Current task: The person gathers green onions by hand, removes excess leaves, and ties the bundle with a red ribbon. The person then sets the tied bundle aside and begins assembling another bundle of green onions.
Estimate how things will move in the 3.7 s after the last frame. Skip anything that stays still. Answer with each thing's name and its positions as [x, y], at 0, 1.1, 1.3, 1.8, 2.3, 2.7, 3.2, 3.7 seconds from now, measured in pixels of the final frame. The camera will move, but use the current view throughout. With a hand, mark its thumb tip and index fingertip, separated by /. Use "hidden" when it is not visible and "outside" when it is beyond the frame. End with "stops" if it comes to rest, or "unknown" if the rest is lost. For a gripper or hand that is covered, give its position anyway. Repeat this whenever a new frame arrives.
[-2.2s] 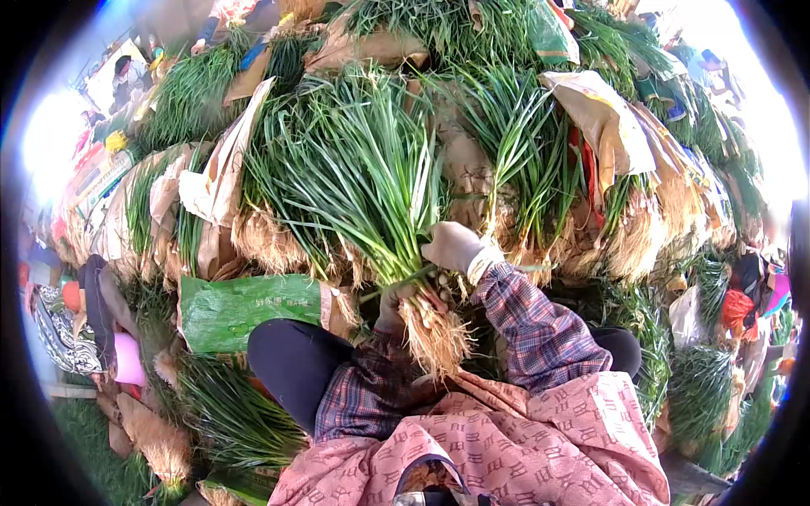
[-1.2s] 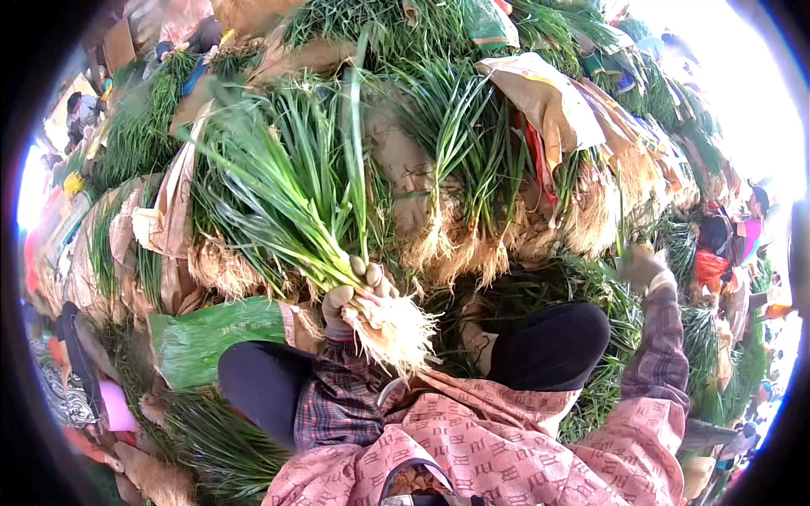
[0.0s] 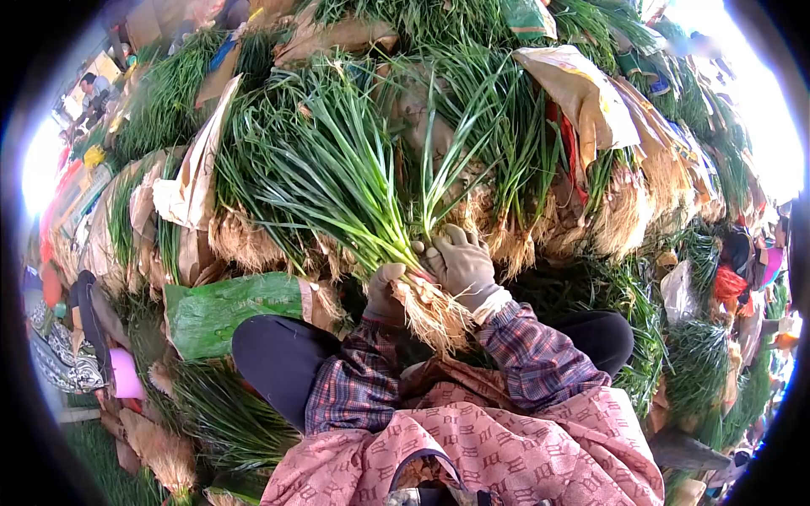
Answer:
bunch of green onions: [380, 240] [352, 241] [371, 239] [393, 232] [391, 235] [377, 235] [375, 234] [396, 228]
single green onion: [428, 209] [390, 202] hidden hidden hidden hidden hidden hidden
single green onion: hidden hidden hidden [469, 179] [425, 190] [428, 203] hidden hidden
single green onion: hidden hidden hidden hidden hidden hidden [500, 169] [475, 172]
left hand: [395, 269]/[419, 250] [361, 275]/[387, 237] [372, 274]/[398, 233] [407, 266]/[427, 252] [405, 270]/[429, 258] [383, 276]/[406, 257] [371, 278]/[406, 244] [413, 267]/[433, 250]
right hand: [436, 244]/[442, 241] [424, 207]/[421, 204] [486, 200]/[482, 199] [458, 210]/[458, 207] [444, 210]/[438, 194] [483, 198]/[476, 197] [484, 193]/[480, 194] [464, 210]/[462, 210]

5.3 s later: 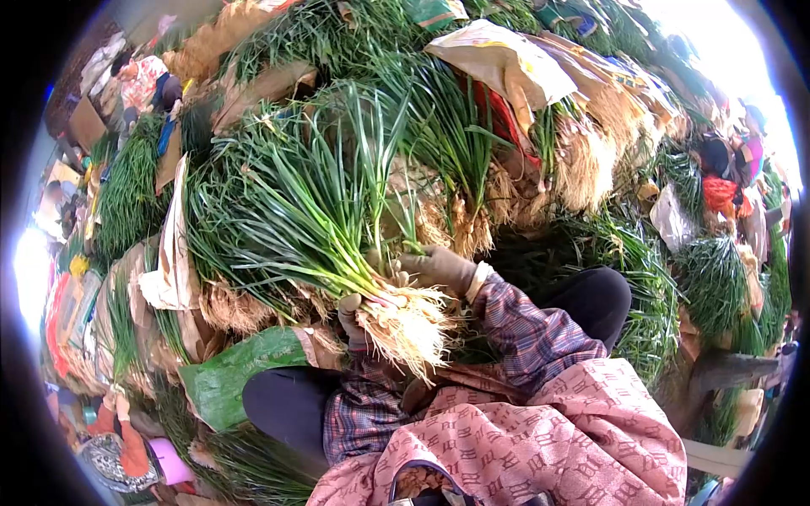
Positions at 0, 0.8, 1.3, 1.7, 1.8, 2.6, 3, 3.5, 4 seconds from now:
bunch of green onions: [339, 263] [351, 245] [360, 259] [358, 261] [350, 262] [354, 257] [360, 264] [341, 267] [321, 287]
single green onion: hidden [449, 166] [391, 180] [389, 200] [386, 212] hidden hidden hidden hidden
single green onion: hidden hidden hidden hidden hidden [451, 147] [391, 216] hidden hidden
left hand: [356, 298]/[366, 261] [386, 286]/[399, 257] [387, 292]/[406, 278] [372, 294]/[392, 272] [361, 300]/[384, 269] [373, 290]/[392, 254] [372, 295]/[389, 263] [372, 298]/[379, 274] [334, 315]/[344, 279]
right hand: [404, 265]/[399, 268] [437, 211]/[444, 207] [397, 207]/[398, 204] [385, 223]/[400, 233] [425, 195]/[416, 213] [463, 175]/[469, 174] [406, 255]/[417, 250] [403, 224]/[396, 214] [460, 264]/[456, 243]

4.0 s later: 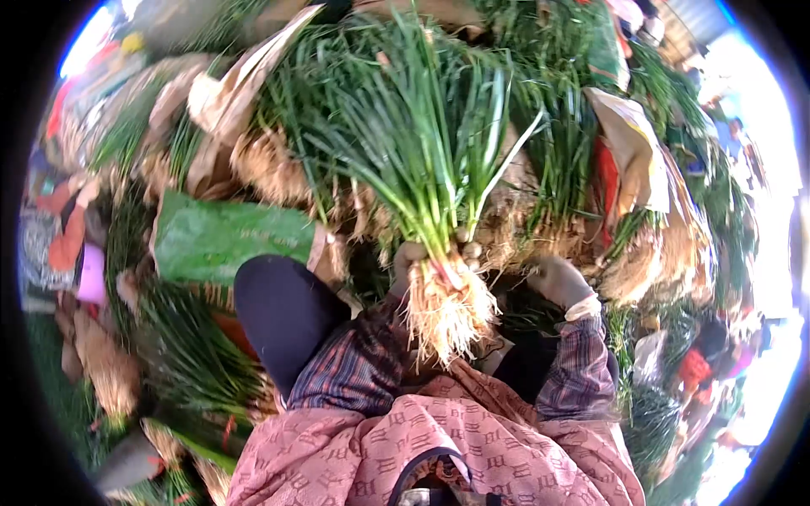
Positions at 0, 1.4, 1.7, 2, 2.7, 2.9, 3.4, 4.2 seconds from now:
bunch of green onions: [433, 215] [443, 197] [444, 217] [422, 223] [424, 201] [417, 188] [467, 198] [493, 123]
single green onion: hidden [590, 199] [529, 194] [499, 208] hidden hidden hidden hidden
left hand: [425, 248]/[462, 225] [464, 238]/[510, 216] [457, 246]/[494, 227] [426, 251]/[451, 237] [429, 245]/[450, 231] [471, 245]/[484, 229] [524, 234]/[528, 221] [547, 224]/[549, 177]
right hand: [535, 279]/[538, 260] [607, 210]/[608, 208] [518, 235]/[523, 233] [521, 230]/[527, 212] [500, 220]/[504, 206] [451, 216]/[457, 193] [458, 282]/[474, 242] [587, 237]/[581, 236]

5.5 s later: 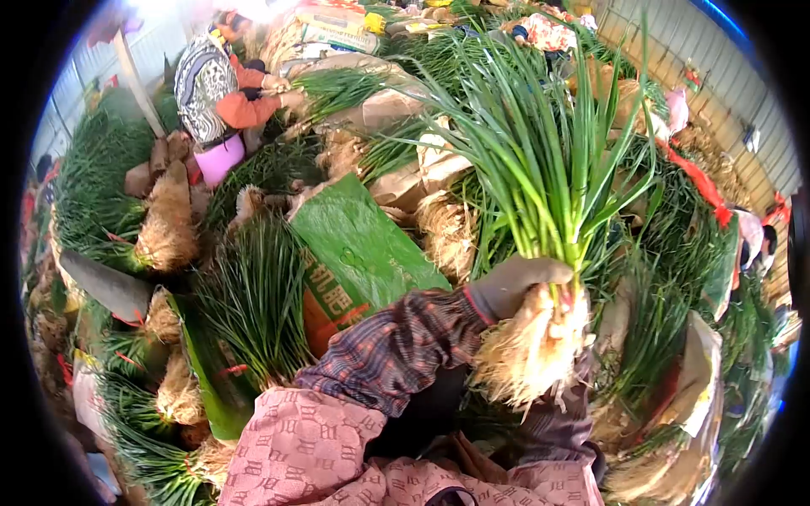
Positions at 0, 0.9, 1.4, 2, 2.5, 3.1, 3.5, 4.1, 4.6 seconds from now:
bunch of green onions: [554, 233] [425, 102] [284, 328] [280, 339] [280, 339] [289, 312] [326, 290] [326, 285] [319, 287]
red ribbon: [347, 315] [347, 315] [347, 315] [324, 325] [313, 320] [260, 343] [328, 303] [339, 290] [335, 289]
left hand: [558, 276]/[568, 282] [441, 165]/[451, 146] [286, 339]/[297, 341] [239, 358]/[231, 354] [239, 368]/[235, 372] [278, 309]/[283, 315] [320, 292]/[331, 297] [329, 297]/[327, 296] [329, 301]/[330, 299]
right hand: [558, 314]/[555, 315] [600, 281]/[590, 259] [366, 304]/[364, 309] [343, 316]/[342, 300] [305, 312]/[312, 316] [292, 305]/[299, 311] [339, 281]/[348, 285] [343, 274]/[348, 278] [321, 309]/[324, 309]

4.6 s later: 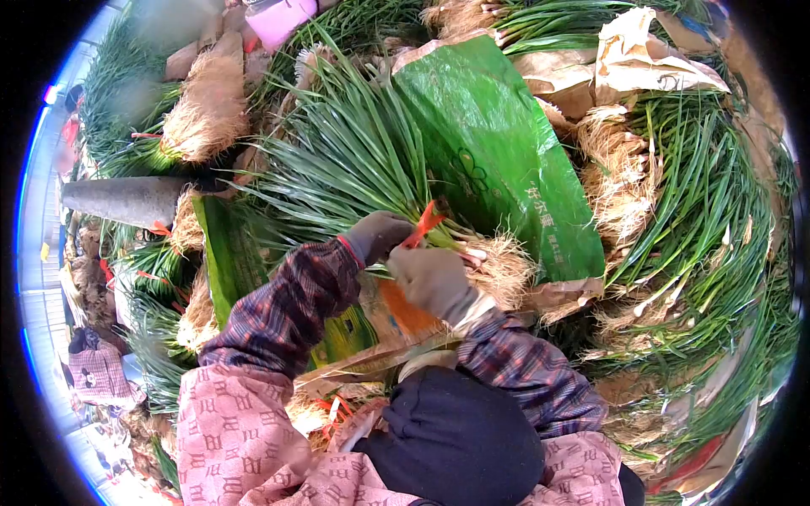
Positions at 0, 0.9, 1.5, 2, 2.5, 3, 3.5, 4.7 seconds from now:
bunch of green onions: [400, 205] [378, 205] [392, 213] [392, 211] [394, 211] [401, 219] [397, 213] [420, 199]
red ribbon: [427, 223] [375, 211] [412, 228] [415, 229] [419, 251] [426, 237] [421, 244] [446, 217]
left hand: [414, 245]/[415, 237] [445, 240]/[442, 217] [406, 227]/[416, 234] [408, 236]/[422, 246] [414, 234]/[427, 238] [418, 258]/[419, 251] [420, 239]/[420, 231] [405, 204]/[400, 224]
right hand: [398, 270]/[403, 269] [385, 218]/[389, 211] [445, 218]/[444, 215] [423, 267]/[425, 256] [434, 228]/[437, 226] [438, 200]/[443, 208] [446, 196]/[439, 210] [440, 147]/[446, 171]

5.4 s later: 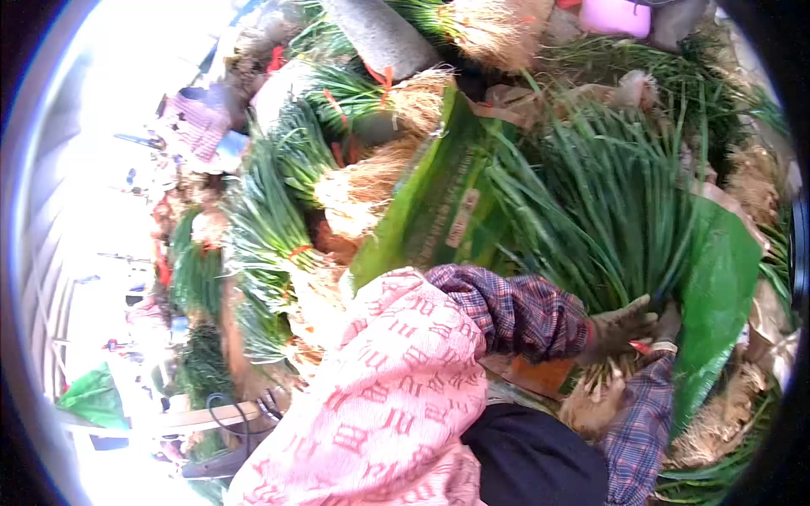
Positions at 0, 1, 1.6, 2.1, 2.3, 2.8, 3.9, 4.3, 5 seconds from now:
bunch of green onions: [620, 285] [649, 324] [665, 331] [615, 338] [621, 315] [633, 339] [619, 319] [615, 332] [607, 356]
red ribbon: [640, 347] [640, 347] [654, 364] [622, 380] [645, 377] [654, 397] [673, 389] [633, 385] [633, 394]
green woven sack: [506, 240] [695, 337] [635, 396] [652, 288] [664, 301] [664, 301] [664, 301] [664, 301] [539, 336]
left hand: [615, 358]/[650, 341] [626, 371]/[682, 349] [641, 378]/[671, 345] [618, 386]/[658, 351] [636, 348]/[657, 323] [617, 392]/[652, 355] [614, 370]/[652, 336] [622, 369]/[644, 343] [411, 208]/[425, 172]
right hand: [674, 286]/[661, 281] [721, 394]/[712, 404] [719, 449]/[702, 460] [723, 334]/[720, 334] [636, 391]/[623, 396] [639, 441]/[677, 437] [673, 390]/[662, 400] [599, 407]/[590, 406] [657, 411]/[652, 421]

